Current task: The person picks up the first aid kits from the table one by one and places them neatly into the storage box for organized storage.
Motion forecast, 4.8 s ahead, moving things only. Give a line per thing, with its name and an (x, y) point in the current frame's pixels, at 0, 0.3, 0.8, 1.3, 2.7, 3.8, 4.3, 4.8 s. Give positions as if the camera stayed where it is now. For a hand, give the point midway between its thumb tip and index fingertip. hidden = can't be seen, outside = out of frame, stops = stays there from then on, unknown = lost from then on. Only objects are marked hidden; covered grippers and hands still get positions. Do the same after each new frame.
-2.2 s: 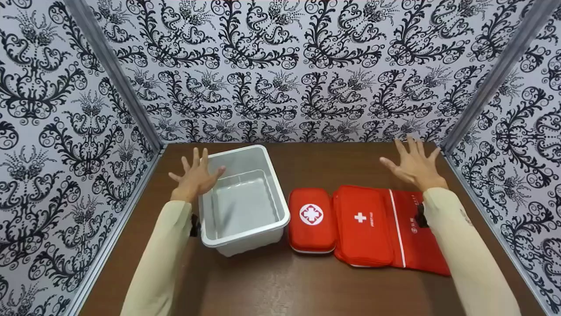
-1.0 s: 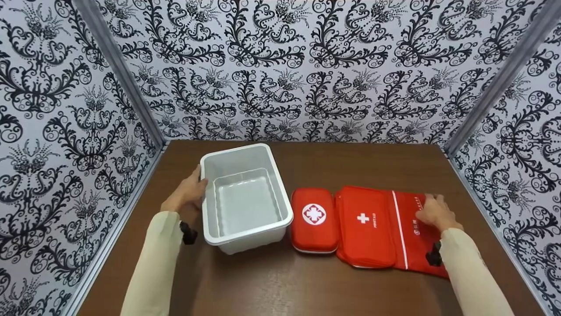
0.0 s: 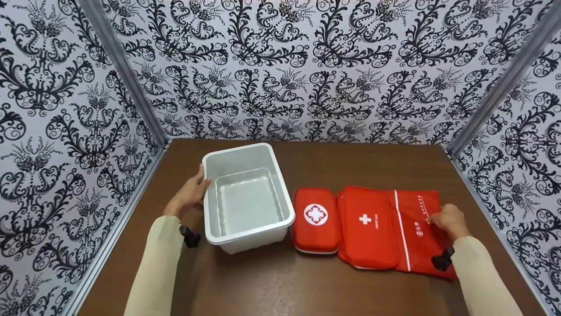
flat red pouch with white stripe: (419, 231) (421, 225) (425, 215) (422, 199) (343, 164) (291, 154) (262, 163) (247, 176)
right hand: (438, 220) (445, 206) (448, 190) (441, 175) (358, 141) (308, 128) (282, 141) (266, 158)

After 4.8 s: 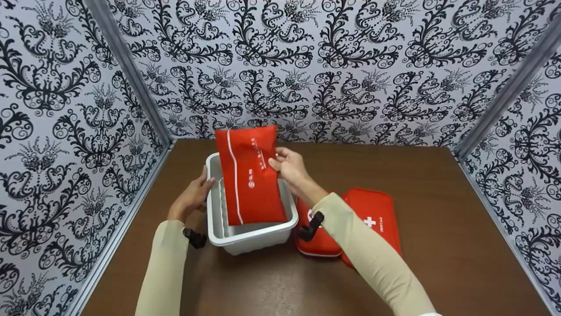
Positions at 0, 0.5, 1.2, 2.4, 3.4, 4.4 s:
flat red pouch with white stripe: (251, 177) (245, 190) (245, 198) (250, 203) stops
right hand: (269, 159) (262, 173) (260, 184) (261, 191) (263, 187) (309, 193)

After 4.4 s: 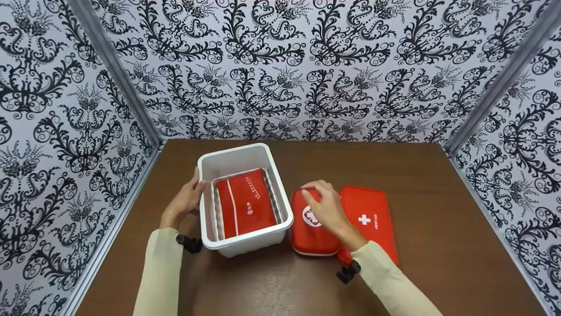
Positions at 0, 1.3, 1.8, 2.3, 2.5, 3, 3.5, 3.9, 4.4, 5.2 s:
red soft first aid bag with white cross: (367, 226) (367, 226) (367, 226) (367, 227) (367, 228) (366, 228) (369, 228) (367, 226) (368, 222) (364, 209)
right hand: (303, 192) (363, 214) (378, 218) (382, 226) (381, 229) (374, 232) (377, 227) (383, 225) (385, 216) (380, 199)

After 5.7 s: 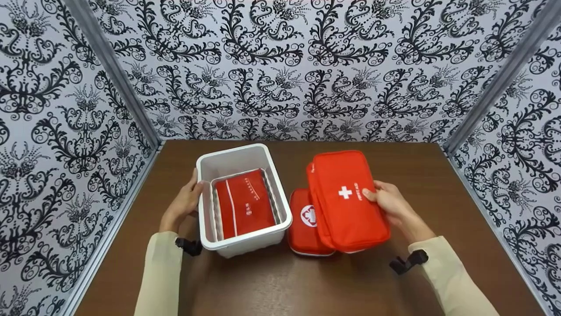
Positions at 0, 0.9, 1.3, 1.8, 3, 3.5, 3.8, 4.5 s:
red soft first aid bag with white cross: (349, 200) (302, 185) (278, 181) (255, 183) (240, 197) (238, 199) (239, 202) (244, 206)
right hand: (363, 190) (316, 171) (291, 169) (268, 172) (251, 189) (251, 194) (257, 196) (264, 189)

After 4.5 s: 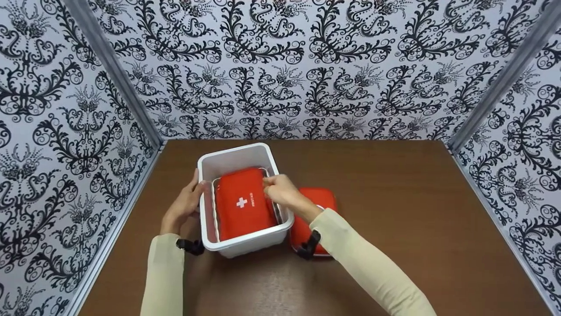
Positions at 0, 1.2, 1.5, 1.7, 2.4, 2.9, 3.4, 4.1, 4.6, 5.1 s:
red hard first aid case with round emblem: (310, 226) (310, 226) (310, 226) (310, 226) (320, 224) (317, 222) (322, 217) (326, 197) (311, 190) (284, 184)
right hand: (266, 189) (314, 195) (321, 205) (323, 207) (329, 213) (324, 217) (329, 206) (335, 190) (320, 181) (297, 174)

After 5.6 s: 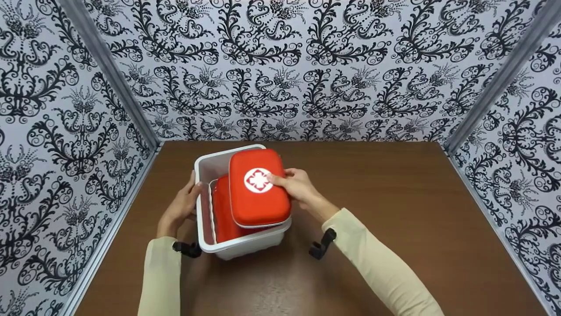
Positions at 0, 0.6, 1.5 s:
red hard first aid case with round emblem: (259, 187) (246, 191) (238, 201)
right hand: (274, 178) (262, 179) (250, 190)

